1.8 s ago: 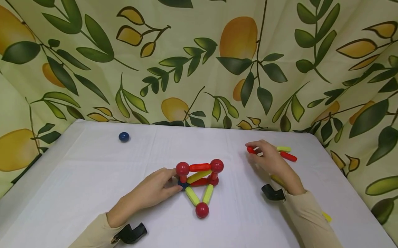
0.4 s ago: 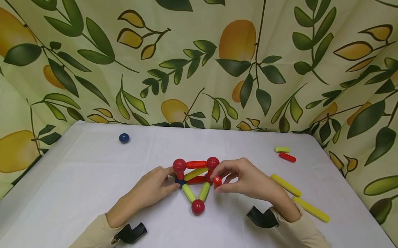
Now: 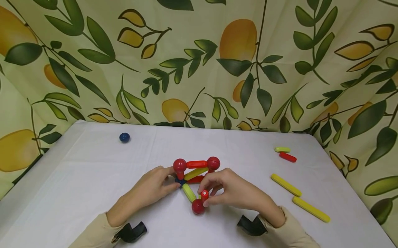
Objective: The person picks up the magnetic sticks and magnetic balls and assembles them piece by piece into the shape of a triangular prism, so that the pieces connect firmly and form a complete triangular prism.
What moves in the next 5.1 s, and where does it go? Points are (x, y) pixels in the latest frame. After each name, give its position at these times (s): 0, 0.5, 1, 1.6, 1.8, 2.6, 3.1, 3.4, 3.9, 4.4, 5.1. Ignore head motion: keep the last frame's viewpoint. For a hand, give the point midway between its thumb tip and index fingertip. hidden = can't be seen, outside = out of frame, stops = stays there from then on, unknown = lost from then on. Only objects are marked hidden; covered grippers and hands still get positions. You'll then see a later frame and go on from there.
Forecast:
short red magnetic stick: (205, 197) (200, 201) (197, 200) (195, 197) stops
blue magnetic ball: (124, 138) (124, 138) (124, 138) (124, 138) (124, 138) (124, 138) (125, 137) (125, 137) (133, 143) (141, 144) (153, 146)
left hand: (181, 182) (181, 183) (181, 182) (175, 175) (171, 169) (139, 147) (129, 140) (130, 139) (136, 144) (144, 144) (155, 147)
right hand: (203, 201) (199, 206) (194, 208) stops

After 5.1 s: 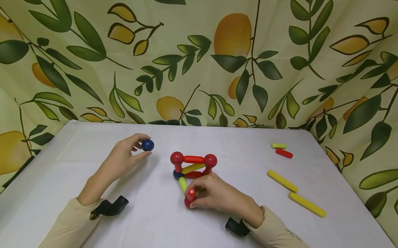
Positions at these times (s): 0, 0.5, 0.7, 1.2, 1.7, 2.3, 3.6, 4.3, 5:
magnetic stick-and-ball frame: (192, 176) (192, 175) (192, 176) (192, 175) (193, 172) (193, 176) (192, 175) (196, 175) (198, 170)
short red magnetic stick: (192, 195) (191, 195) (191, 195) (190, 195) (191, 196) (192, 198) (190, 196) (189, 195) (185, 187)
blue magnetic ball: (147, 145) (153, 146) (156, 146) (174, 165) (189, 186) (193, 189) (190, 187) (189, 186) (184, 177)
left hand: (150, 147) (156, 148) (159, 149) (177, 170) (194, 191) (175, 192) (178, 196) (192, 205) (187, 195)
right hand: (190, 206) (189, 205) (189, 204) (188, 204) (187, 204) (189, 204) (200, 197) (210, 174) (218, 170)

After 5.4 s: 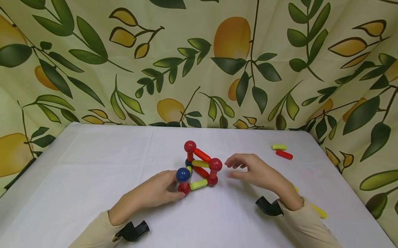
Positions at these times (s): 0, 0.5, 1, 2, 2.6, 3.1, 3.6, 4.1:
long yellow magnetic stick: (295, 189) (295, 189) (295, 189) (263, 174) (256, 173) (247, 180) (234, 181) (225, 180)
left hand: (187, 192) (187, 192) (187, 192) (187, 193) (187, 192) (188, 193) (188, 189) (191, 178)
right hand: (230, 172) (247, 178) (268, 180) (260, 176) (254, 175) (243, 184) (233, 185) (225, 185)

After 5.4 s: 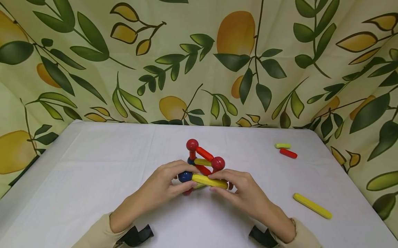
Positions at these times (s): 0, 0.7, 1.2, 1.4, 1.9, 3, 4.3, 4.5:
long yellow magnetic stick: (210, 181) (206, 181) (200, 179) stops
left hand: (200, 182) (196, 181) (195, 179) (193, 179) (195, 179) (189, 190) (188, 192) (188, 193)
right hand: (212, 187) (222, 176) (215, 182) (214, 183) (211, 185) (212, 186) (265, 154) (270, 153)

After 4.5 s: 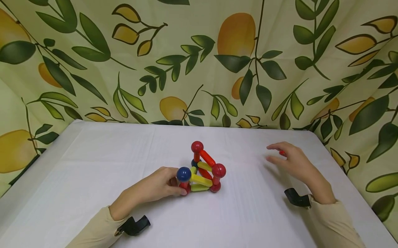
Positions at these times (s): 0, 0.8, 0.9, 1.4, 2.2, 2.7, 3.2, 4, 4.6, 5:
short red magnetic stick: (284, 153) (287, 155) (286, 158) (280, 158) (265, 152) (256, 153) (244, 158) (218, 160) (203, 168) (201, 173)
right hand: (270, 154) (283, 160) (284, 160) (279, 159) (265, 154) (256, 156) (243, 160) (217, 164) (201, 172) (200, 177)

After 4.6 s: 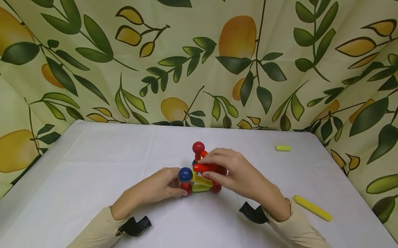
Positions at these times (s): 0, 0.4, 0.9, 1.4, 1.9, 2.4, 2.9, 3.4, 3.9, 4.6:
short red magnetic stick: (185, 185) (185, 185) (185, 185) (186, 185) (189, 191) (193, 194) (195, 201) (212, 204) (214, 201) (216, 191)
blue magnetic ball: (185, 175) (185, 174) (185, 174) (186, 175) (189, 181) (194, 184) (195, 191) (215, 194) (216, 191) (218, 181)
long yellow magnetic stick: (203, 181) (202, 182) (201, 181) (202, 182) (206, 183) (208, 183) (209, 186) (209, 183) (210, 180) (207, 177)
short red magnetic stick: (205, 167) (204, 172) (204, 172) (205, 173) (207, 174) (209, 174) (208, 177) (215, 175) (214, 173) (211, 166)
left hand: (189, 192) (190, 192) (191, 191) (191, 192) (192, 199) (186, 176) (187, 178) (189, 188) (188, 191) (187, 193)
right hand: (203, 172) (201, 177) (202, 178) (204, 179) (215, 174) (218, 172) (217, 172) (218, 164) (218, 163) (214, 179)

